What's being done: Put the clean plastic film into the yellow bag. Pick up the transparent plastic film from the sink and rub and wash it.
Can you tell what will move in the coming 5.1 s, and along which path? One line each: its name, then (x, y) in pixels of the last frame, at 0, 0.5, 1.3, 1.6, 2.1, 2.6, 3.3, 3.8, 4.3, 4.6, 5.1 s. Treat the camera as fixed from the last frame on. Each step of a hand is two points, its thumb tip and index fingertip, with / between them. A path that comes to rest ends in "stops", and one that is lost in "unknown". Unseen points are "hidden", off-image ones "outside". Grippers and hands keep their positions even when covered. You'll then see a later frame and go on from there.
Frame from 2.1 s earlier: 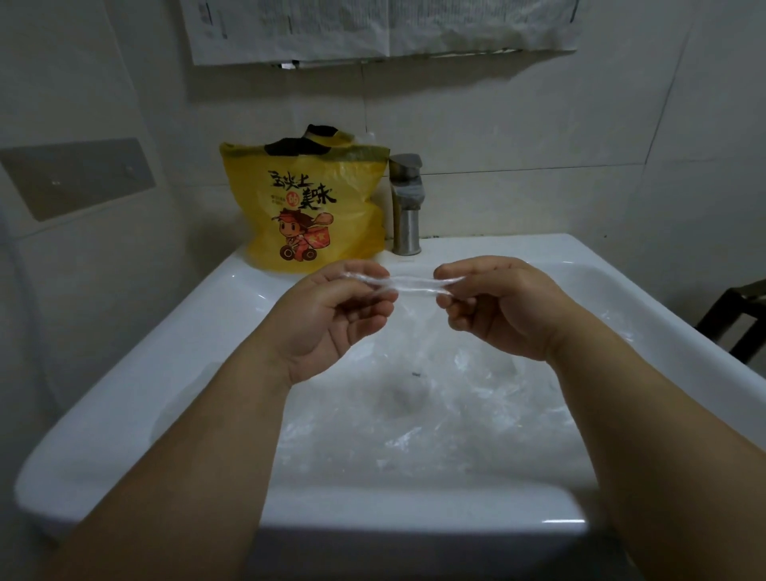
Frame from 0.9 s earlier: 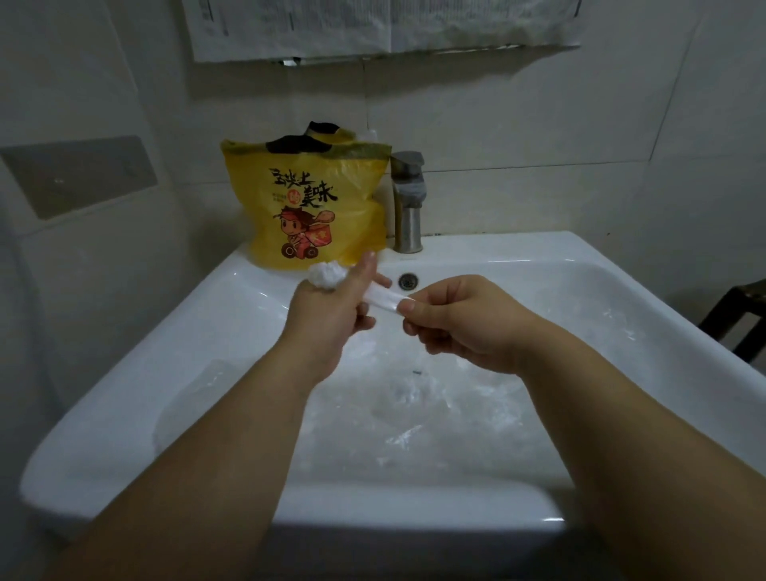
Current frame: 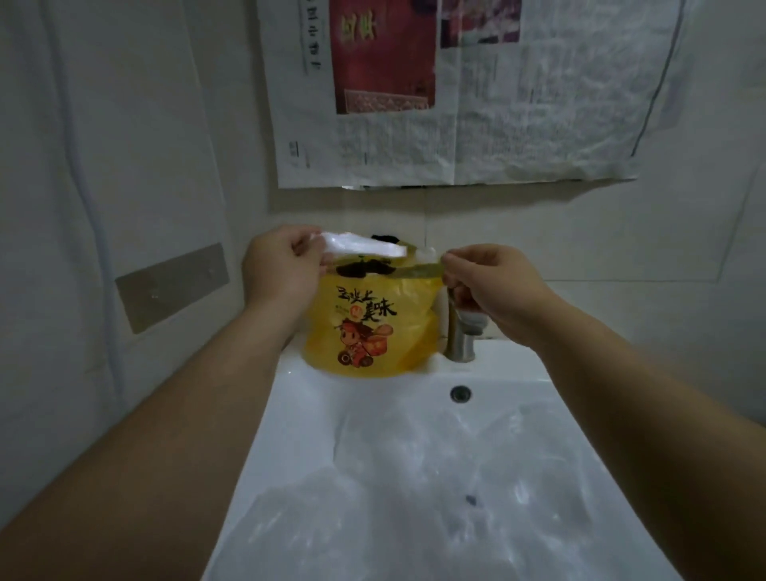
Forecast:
transparent plastic film: hidden hidden hidden hidden hidden hidden (427, 426) (433, 449) (418, 430) (434, 437) (457, 457)
left hand: (316, 231)/(321, 223) (377, 261)/(380, 264) (365, 240)/(367, 246) (368, 243)/(361, 243) (375, 296)/(371, 274) (421, 478)/(420, 466) (402, 422)/(406, 428) (420, 421)/(458, 436) (415, 432)/(425, 417) (429, 437)/(439, 432) (428, 440)/(436, 456)
right hand: (439, 254)/(430, 260) (412, 245)/(409, 246) (429, 256)/(423, 254) (428, 265)/(423, 266) (449, 347)/(445, 355) outside/(439, 563) (459, 414)/(469, 407) (415, 482)/(418, 424) (440, 435)/(429, 434) (453, 428)/(443, 433) (505, 393)/(514, 403)

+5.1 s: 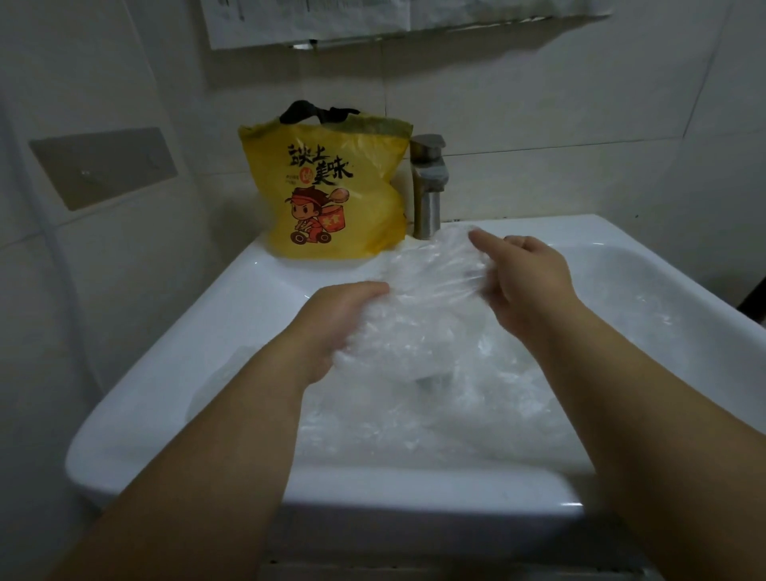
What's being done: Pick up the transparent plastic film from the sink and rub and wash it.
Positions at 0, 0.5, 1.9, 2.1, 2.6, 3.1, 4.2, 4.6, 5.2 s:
transparent plastic film: (419, 300) (412, 321) (420, 302) (411, 300) (404, 299) (402, 295) (371, 265) (424, 327) (391, 265)
left hand: (389, 286)/(398, 300) (386, 293)/(391, 294) (358, 247)/(392, 264) (343, 243)/(335, 245) (345, 256)/(349, 242) (355, 276)/(343, 278) (334, 251)/(336, 237) (386, 273)/(409, 266) (401, 257)/(406, 265)
right hand: (464, 233)/(474, 248) (434, 248)/(435, 281) (475, 219)/(458, 246) (472, 237)/(470, 236) (451, 251)/(452, 224) (457, 254)/(458, 262) (431, 287)/(435, 276) (402, 279)/(402, 284) (400, 294)/(398, 289)

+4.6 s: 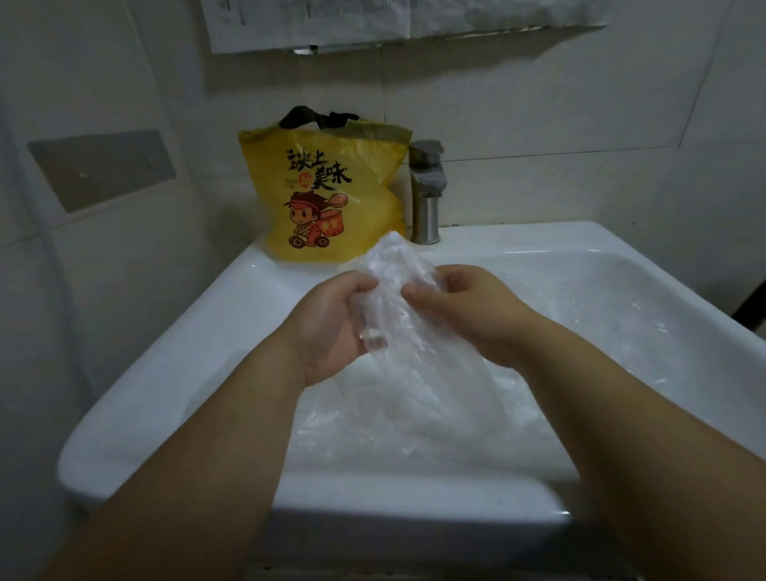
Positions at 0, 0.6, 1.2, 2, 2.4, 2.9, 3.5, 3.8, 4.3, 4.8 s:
transparent plastic film: (421, 333) (388, 270) (354, 234) (369, 281) (382, 296) (364, 302) (396, 281) (399, 296) (391, 282) (412, 293)
left hand: (383, 278)/(407, 272) (399, 263)/(403, 271) (430, 280)/(441, 288) (353, 268)/(362, 251) (356, 237)/(380, 241) (351, 295)/(364, 286) (389, 309)/(409, 268) (399, 269)/(418, 270) (371, 270)/(379, 267) (382, 298)/(398, 280)
right hand: (400, 284)/(399, 290) (398, 299)/(395, 294) (382, 311)/(377, 317) (387, 303)/(398, 290) (401, 301)/(396, 312) (377, 319)/(355, 292) (399, 278)/(411, 281) (397, 296)/(414, 267) (395, 296)/(386, 288) (429, 297)/(415, 280)

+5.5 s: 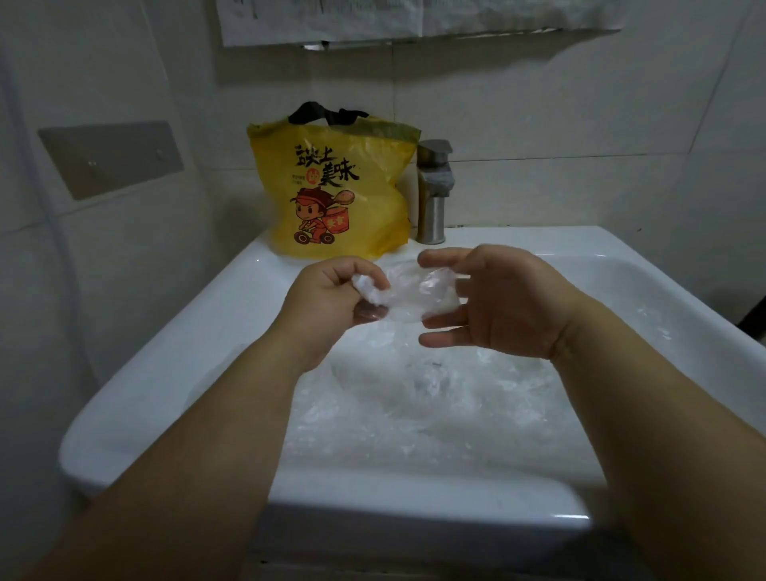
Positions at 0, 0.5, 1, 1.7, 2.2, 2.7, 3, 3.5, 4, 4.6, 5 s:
transparent plastic film: (409, 292) (411, 295) (412, 291) (401, 280) (376, 273) (395, 288) (409, 292) (412, 292) (409, 286) (410, 290) (395, 272)
left hand: (365, 286)/(390, 293) (371, 285)/(405, 295) (406, 306)/(408, 277) (385, 274)/(389, 266) (391, 244)/(423, 257) (372, 254)/(373, 281) (384, 277)/(392, 285) (409, 279)/(407, 279) (390, 284)/(407, 274) (394, 293)/(405, 279) (386, 265)/(379, 252)
right hand: (432, 273)/(406, 270) (427, 305)/(419, 289) (427, 309)/(422, 259) (421, 277)/(418, 291) (393, 285)/(389, 306) (417, 286)/(415, 302) (431, 281)/(425, 294) (430, 285)/(422, 290) (433, 285)/(419, 281) (434, 292)/(434, 287) (424, 287)/(422, 293)

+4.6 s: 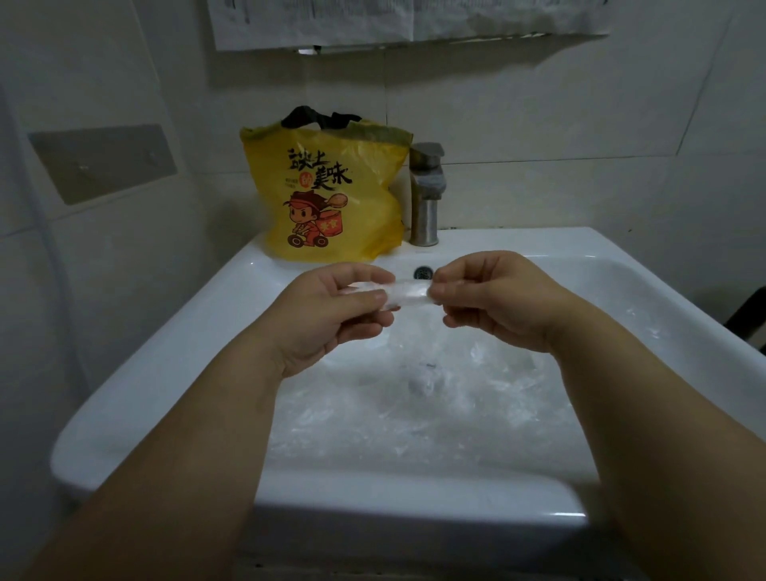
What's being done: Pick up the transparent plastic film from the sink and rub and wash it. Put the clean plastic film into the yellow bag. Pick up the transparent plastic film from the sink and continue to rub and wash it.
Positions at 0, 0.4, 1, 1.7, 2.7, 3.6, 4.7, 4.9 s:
transparent plastic film: (402, 292) (387, 275) (377, 289) (357, 152) hidden hidden hidden hidden
left hand: (387, 295)/(397, 281) (378, 268)/(371, 255) (364, 253)/(365, 269) (313, 141)/(321, 140) (306, 114)/(319, 110) (320, 386)/(299, 353) (351, 239)/(367, 260) (355, 239)/(383, 256)
right hand: (426, 294)/(425, 289) (416, 289)/(415, 295) (399, 299)/(397, 309) (390, 149)/(382, 150) (356, 112)/(363, 133) (376, 308)/(368, 306) (456, 226)/(453, 263) (403, 263)/(406, 288)

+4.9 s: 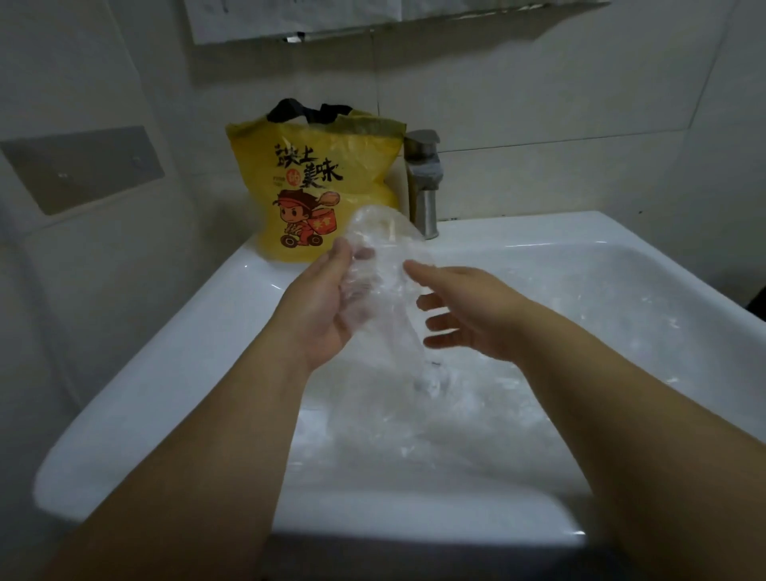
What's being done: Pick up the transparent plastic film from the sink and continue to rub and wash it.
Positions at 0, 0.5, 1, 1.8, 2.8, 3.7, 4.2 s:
transparent plastic film: (383, 281) (409, 271) (389, 306) (402, 317) (427, 255) (438, 294) (415, 304)
left hand: (347, 236)/(378, 253) (383, 273)/(382, 267) (371, 247)/(374, 244) (391, 250)/(374, 237) (391, 249)/(409, 261) (399, 336)/(378, 345) (367, 249)/(378, 266)
right hand: (400, 260)/(405, 285) (417, 267)/(412, 254) (407, 289)/(401, 291) (409, 254)/(417, 295) (463, 228)/(434, 236) (488, 212)/(473, 225) (455, 228)/(442, 255)

